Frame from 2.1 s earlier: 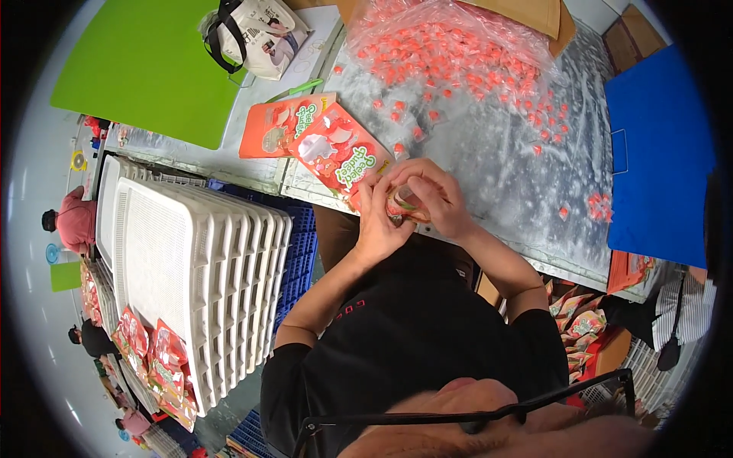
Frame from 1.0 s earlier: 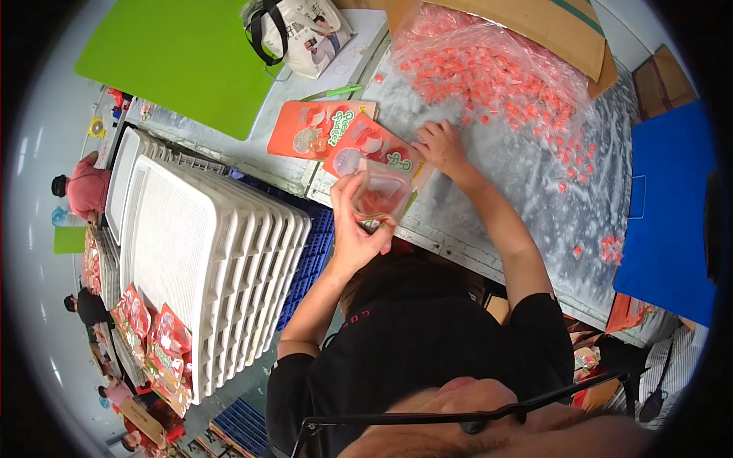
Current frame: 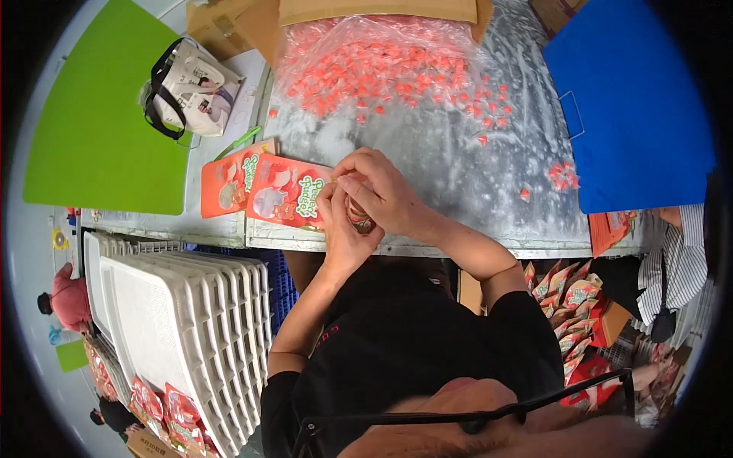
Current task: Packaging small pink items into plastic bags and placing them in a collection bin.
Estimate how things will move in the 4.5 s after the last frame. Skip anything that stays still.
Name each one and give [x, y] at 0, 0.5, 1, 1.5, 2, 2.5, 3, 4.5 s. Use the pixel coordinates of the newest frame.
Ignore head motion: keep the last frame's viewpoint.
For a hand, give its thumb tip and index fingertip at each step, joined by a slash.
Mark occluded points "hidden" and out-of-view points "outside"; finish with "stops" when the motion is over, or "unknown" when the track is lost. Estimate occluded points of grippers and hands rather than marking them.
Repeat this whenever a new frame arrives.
red printed candy pouch: [359, 208] [356, 199] [389, 201] [382, 202] [349, 216] [362, 222] [363, 214] [369, 192]
handful of pink wrapped candies: hidden hidden hidden hidden [421, 148] [425, 158] [425, 169] hidden
left hand: [376, 221]/[348, 177] [368, 221]/[336, 176] [390, 225]/[372, 178] [394, 225]/[367, 179] [365, 237]/[332, 201] [371, 245]/[341, 203] [374, 236]/[343, 196] [400, 187]/[352, 152]
right hand: [348, 180]/[344, 171] [472, 118]/[476, 105] [444, 181]/[437, 169] [476, 116]/[482, 97] [444, 130]/[429, 126] [430, 190]/[436, 161] [403, 174]/[405, 155] [378, 149]/[379, 144]

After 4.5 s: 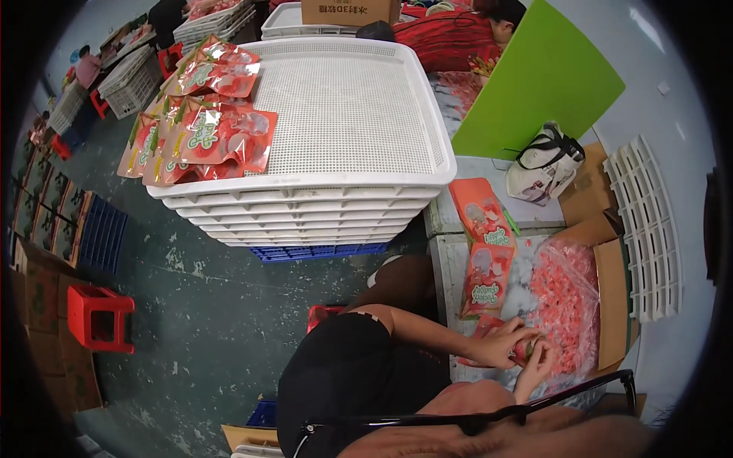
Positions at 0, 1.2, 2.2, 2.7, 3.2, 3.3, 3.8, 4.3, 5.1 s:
red printed candy pouch: [504, 343] [473, 356] [471, 340] [477, 346] [488, 336] [488, 331] [485, 283] [247, 82] [250, 67]
left hand: [513, 364]/[536, 330] [479, 364]/[486, 359] [492, 325]/[489, 330] [494, 322]/[488, 328] [494, 308]/[496, 324] [494, 307]/[502, 324] [499, 256]/[506, 268] [217, 60]/[218, 56] [475, 313]/[480, 297]
right hand: [538, 345]/[539, 344] [498, 372]/[496, 363] [506, 355]/[505, 352] [512, 358]/[510, 354] [483, 333]/[516, 326] [473, 330]/[506, 313] [528, 278]/[524, 272] [511, 293]/[506, 282] [490, 323]/[492, 319]

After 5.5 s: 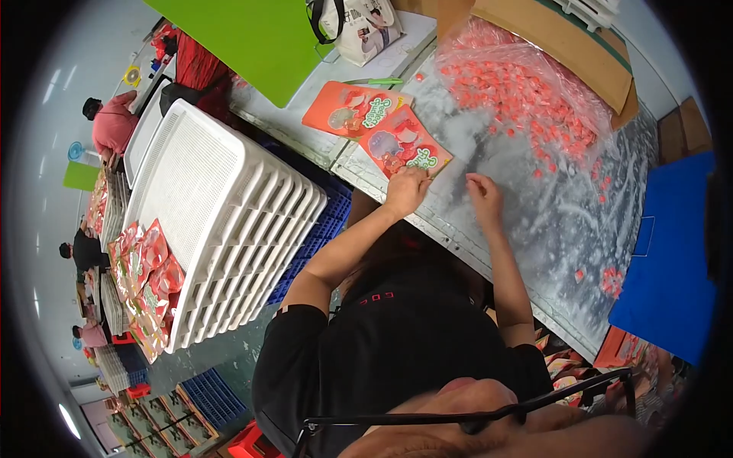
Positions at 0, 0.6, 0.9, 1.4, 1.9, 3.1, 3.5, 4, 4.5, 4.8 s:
red printed candy pouch: [405, 147] [413, 150] [411, 150] [436, 195] [401, 201] [387, 212] [384, 211] [385, 208] [411, 196] [420, 196]
handful of pink wrapped candies: hidden hidden hidden hidden [466, 108] [469, 177] [470, 185] [473, 186] [490, 200] [488, 188]
left hand: [432, 183]/[423, 178] [434, 170]/[427, 178] [449, 182]/[439, 181] [429, 225]/[456, 167] [406, 209]/[410, 171] [389, 218]/[391, 179] [385, 218]/[386, 179] [386, 216]/[388, 180] [405, 214]/[409, 173] [430, 217]/[433, 171]
right hand: [469, 184]/[468, 177] [430, 202]/[430, 187] [419, 211]/[419, 183] [435, 215]/[432, 208] [446, 115]/[451, 101] [476, 161]/[481, 143] [461, 187]/[468, 166] [482, 201]/[495, 174] [475, 198]/[477, 184] [489, 173]/[487, 172]

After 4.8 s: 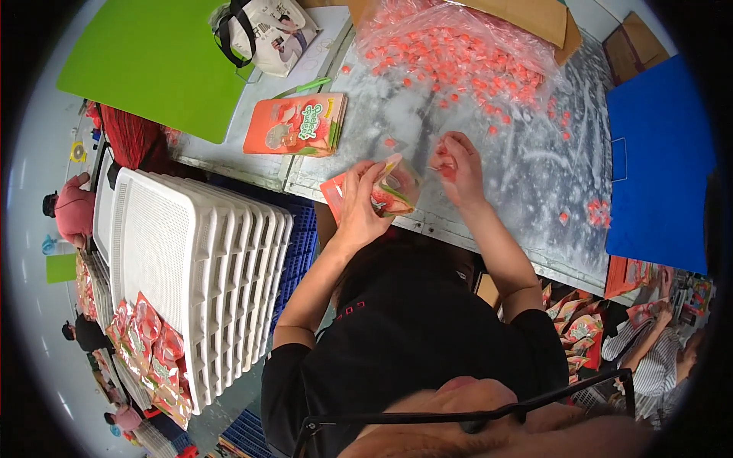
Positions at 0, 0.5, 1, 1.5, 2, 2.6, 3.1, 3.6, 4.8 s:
red printed candy pouch: [378, 191] [391, 184] [354, 177] [329, 191] [327, 195] [333, 190] [353, 179] [371, 180] [370, 170]
handful of pink wrapped candies: [444, 161] [420, 164] hidden hidden hidden hidden hidden hidden hidden
handful of pink wrapped candies: hidden hidden [450, 94] [421, 140] [419, 142] [406, 151] [405, 146] [389, 155] hidden
left hand: [394, 208]/[382, 163] [415, 203]/[397, 155] [363, 196]/[336, 156] [344, 204]/[313, 175] [343, 207]/[310, 179] [345, 206]/[316, 172] [363, 195]/[338, 157] [393, 193]/[370, 152] [385, 187]/[357, 151]
right hand: [441, 146]/[438, 146] [418, 154]/[413, 148] [423, 101]/[435, 83] [451, 112]/[433, 104] [441, 118]/[438, 107] [390, 169]/[383, 147] [398, 149]/[399, 148] [382, 164]/[381, 159] [459, 121]/[467, 100]

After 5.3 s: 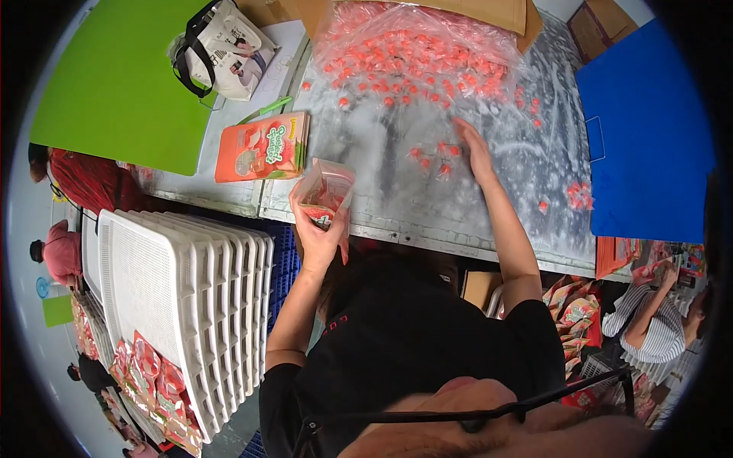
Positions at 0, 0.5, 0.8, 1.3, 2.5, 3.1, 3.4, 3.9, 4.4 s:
red printed candy pouch: [323, 198] [319, 200] [335, 192] [382, 180] [382, 181] [384, 185] [392, 194] [390, 199] [386, 199]
left hand: [343, 211]/[311, 182] [338, 213]/[307, 184] [351, 207]/[318, 175] [394, 196]/[362, 158] [394, 211]/[382, 156] [393, 191]/[385, 169] [380, 184]/[382, 171] [365, 181]/[370, 173] [373, 176]/[379, 169]
right hand: [465, 129]/[455, 118] [444, 125]/[448, 113] [415, 168]/[411, 150] [441, 127]/[437, 133] [413, 198]/[401, 185] [405, 187]/[398, 168] [408, 172]/[409, 166] [409, 171]/[406, 166] [398, 173]/[393, 166]

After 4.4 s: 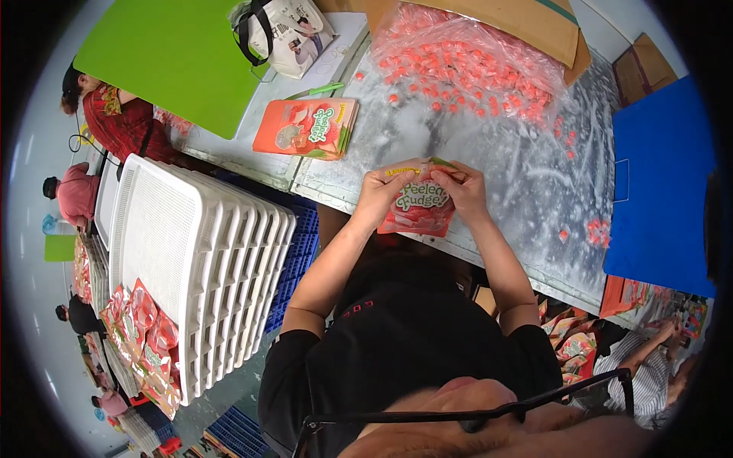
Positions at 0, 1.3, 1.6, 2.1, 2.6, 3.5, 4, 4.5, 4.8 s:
red printed candy pouch: [418, 198] [120, 298] [124, 303] [117, 303] stops
red printed candy pouch: [306, 127] [306, 127] [306, 127] [306, 127] [304, 127] [356, 168] [392, 205] [367, 218] [356, 228]
left hand: [411, 173]/[417, 167] [130, 269]/[116, 273] [133, 282]/[127, 288] [210, 143]/[201, 138] [346, 135]/[335, 132] [375, 172]/[370, 180] [403, 209]/[396, 181] [367, 227]/[373, 181] [359, 232]/[362, 189]
right hand: [434, 175]/[430, 167] [419, 159]/[417, 164] [433, 163]/[430, 166] [413, 173]/[410, 176] [436, 179]/[432, 181] [381, 203]/[380, 191] [391, 233]/[388, 223] [393, 135]/[394, 117] [393, 110]/[397, 92]

